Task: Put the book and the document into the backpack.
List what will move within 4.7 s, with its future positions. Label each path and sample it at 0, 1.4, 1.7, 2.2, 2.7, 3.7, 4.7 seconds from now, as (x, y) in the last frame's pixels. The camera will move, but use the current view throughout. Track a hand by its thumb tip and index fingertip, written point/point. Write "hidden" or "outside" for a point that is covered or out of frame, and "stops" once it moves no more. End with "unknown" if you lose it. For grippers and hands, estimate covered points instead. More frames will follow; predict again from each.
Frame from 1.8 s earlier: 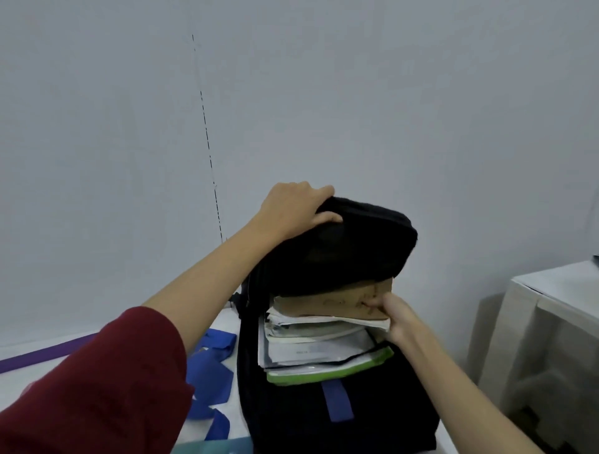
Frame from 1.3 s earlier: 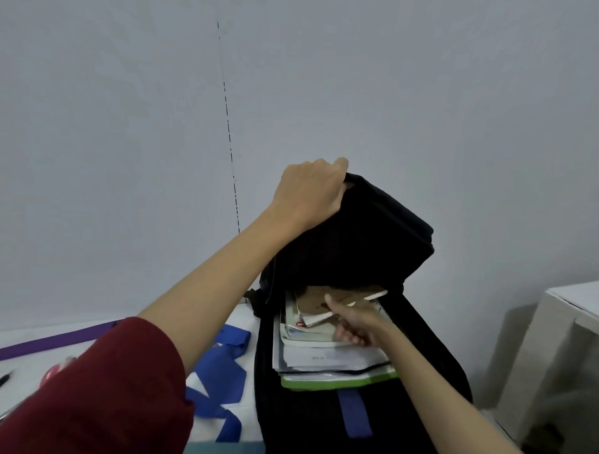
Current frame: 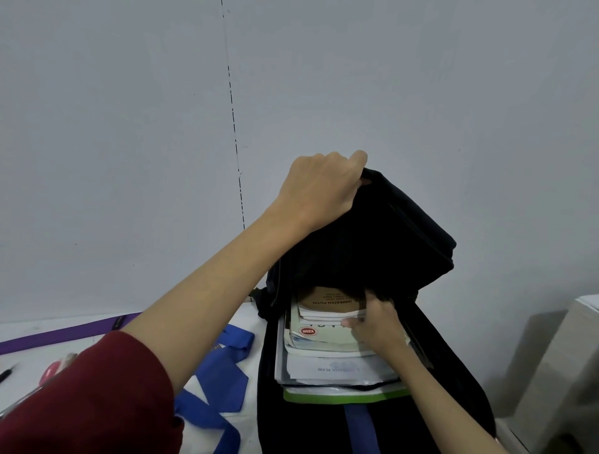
black backpack: (360, 281) (338, 324) (338, 324) (338, 324) (338, 324) (338, 324) (353, 383)
white Buku Latihan exercise book: hidden outside outside outside outside outside (384, 357)
left hand: (355, 166)/(343, 169) (235, 298)/(232, 316) outside outside outside outside (296, 414)/(298, 417)
right hand: (341, 320)/(361, 290) (238, 325)/(239, 326) outside outside outside outside (424, 346)/(416, 316)

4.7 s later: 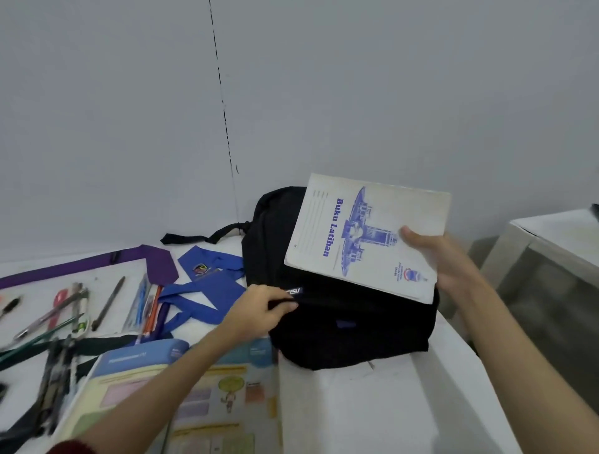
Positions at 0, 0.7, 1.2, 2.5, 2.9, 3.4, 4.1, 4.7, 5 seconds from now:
black backpack: (332, 295) (319, 229) (333, 222) (338, 200) (337, 197) (338, 197) (341, 195) (340, 197) (337, 207)
white Buku Latihan exercise book: (368, 238) (375, 294) (345, 242) (318, 221) (322, 220) (330, 223) (318, 224) stops
left hand: (296, 300)/(296, 304) (319, 148)/(292, 163) (340, 135)/(332, 125) (347, 90)/(333, 84) (347, 90)/(333, 84) (348, 95)/(336, 89) (351, 92)/(338, 86) (342, 106)/(329, 99) (332, 127)/(320, 119)
right hand: (396, 233)/(388, 223) (394, 271)/(378, 265) (377, 245)/(368, 244) (313, 232)/(308, 223) (296, 237)/(289, 221) (285, 228)/(286, 230) (326, 232)/(327, 235) (306, 233)/(302, 231) (337, 199)/(358, 190)

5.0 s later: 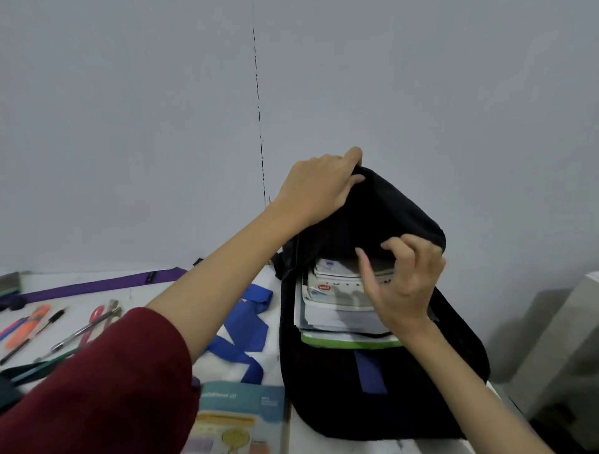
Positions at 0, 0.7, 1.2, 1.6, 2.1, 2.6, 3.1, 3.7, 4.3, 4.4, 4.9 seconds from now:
black backpack: (365, 253) (367, 341) (366, 375) (366, 375) (366, 375) (366, 375) (366, 375) (377, 355) (378, 265) (362, 260) (380, 244)
Matematik textbook: (234, 419) (234, 419) outside outside outside outside (277, 325) (394, 271) (399, 331) (395, 323) (387, 300)
left hand: (362, 167)/(350, 158) (323, 396)/(344, 372) (138, 446)/(121, 423) (83, 446)/(59, 441) (206, 440)/(192, 420) (187, 408)/(190, 385) (278, 273)/(287, 263) (334, 348)/(336, 346) (305, 208)/(311, 216) (336, 182)/(337, 192) (362, 139)/(356, 140)
right hand: (365, 243)/(389, 236) (407, 398)/(384, 378) outside/(229, 444) outside (249, 408)/(246, 414) (251, 407)/(248, 395) (287, 301)/(288, 286) (424, 263)/(423, 256) (422, 303)/(408, 296) (419, 303)/(405, 295) (412, 284)/(402, 285)

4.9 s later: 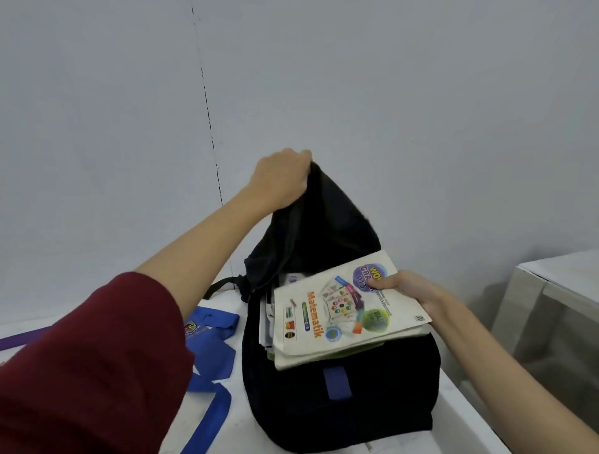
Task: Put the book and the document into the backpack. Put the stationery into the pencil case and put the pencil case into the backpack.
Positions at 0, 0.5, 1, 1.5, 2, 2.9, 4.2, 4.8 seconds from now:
black backpack: (328, 253) (329, 247) (318, 233) (316, 228) (316, 232) (322, 239) (316, 326) (338, 320)
Matematik textbook: (346, 307) (334, 279) (312, 267) (311, 275) (315, 275) (313, 277) hidden hidden
left hand: (304, 161)/(300, 162) (317, 144)/(313, 150) (307, 137)/(308, 143) (312, 138)/(311, 146) (318, 143)/(315, 147) (324, 147)/(320, 151) (347, 393)/(337, 387) (366, 249)/(371, 254)
right hand: (365, 288)/(358, 291) (359, 280)/(359, 274) (299, 262)/(297, 273) (304, 280)/(297, 269) (292, 282)/(284, 273) (321, 290)/(339, 266) (433, 359)/(421, 341) (384, 289)/(378, 277)

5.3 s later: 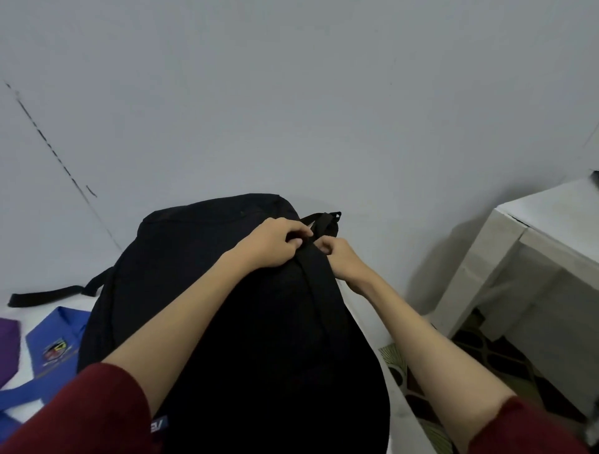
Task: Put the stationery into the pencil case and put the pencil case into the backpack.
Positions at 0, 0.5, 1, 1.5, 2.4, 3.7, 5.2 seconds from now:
black backpack: (257, 323) (263, 326) (251, 352) (217, 345) (220, 351) (202, 378) (215, 393)
left hand: (298, 238)/(313, 232) (295, 241)/(309, 239) (326, 265)/(329, 266) (337, 322)/(351, 321) outside outside (78, 337)/(78, 351)
right hand: (306, 255)/(309, 256) (346, 276)/(345, 281) (355, 365)/(356, 371) outside outside outside (89, 374)/(95, 366)

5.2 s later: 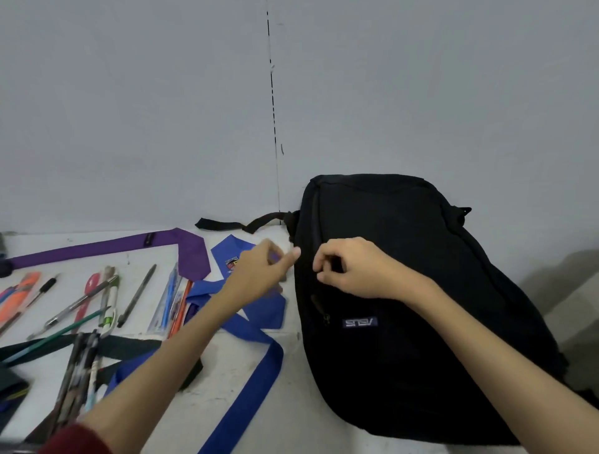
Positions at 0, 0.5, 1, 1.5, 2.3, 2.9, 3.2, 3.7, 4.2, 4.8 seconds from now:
black backpack: (412, 309) (419, 318) (412, 308) (392, 286) (394, 286) (411, 287) (411, 287) hidden hidden hidden
left hand: (300, 248)/(287, 260) (320, 335)/(321, 308) (319, 265)/(304, 270) (312, 233)/(302, 245) (293, 242)/(283, 251) (275, 248)/(270, 250) (146, 281)/(146, 283) outside outside outside
right hand: (314, 273)/(313, 270) (322, 312)/(325, 300) (327, 239)/(318, 240) (324, 194)/(319, 195) (324, 229)/(330, 220) (299, 206)/(308, 203) (144, 262)/(156, 263) outside outside outside

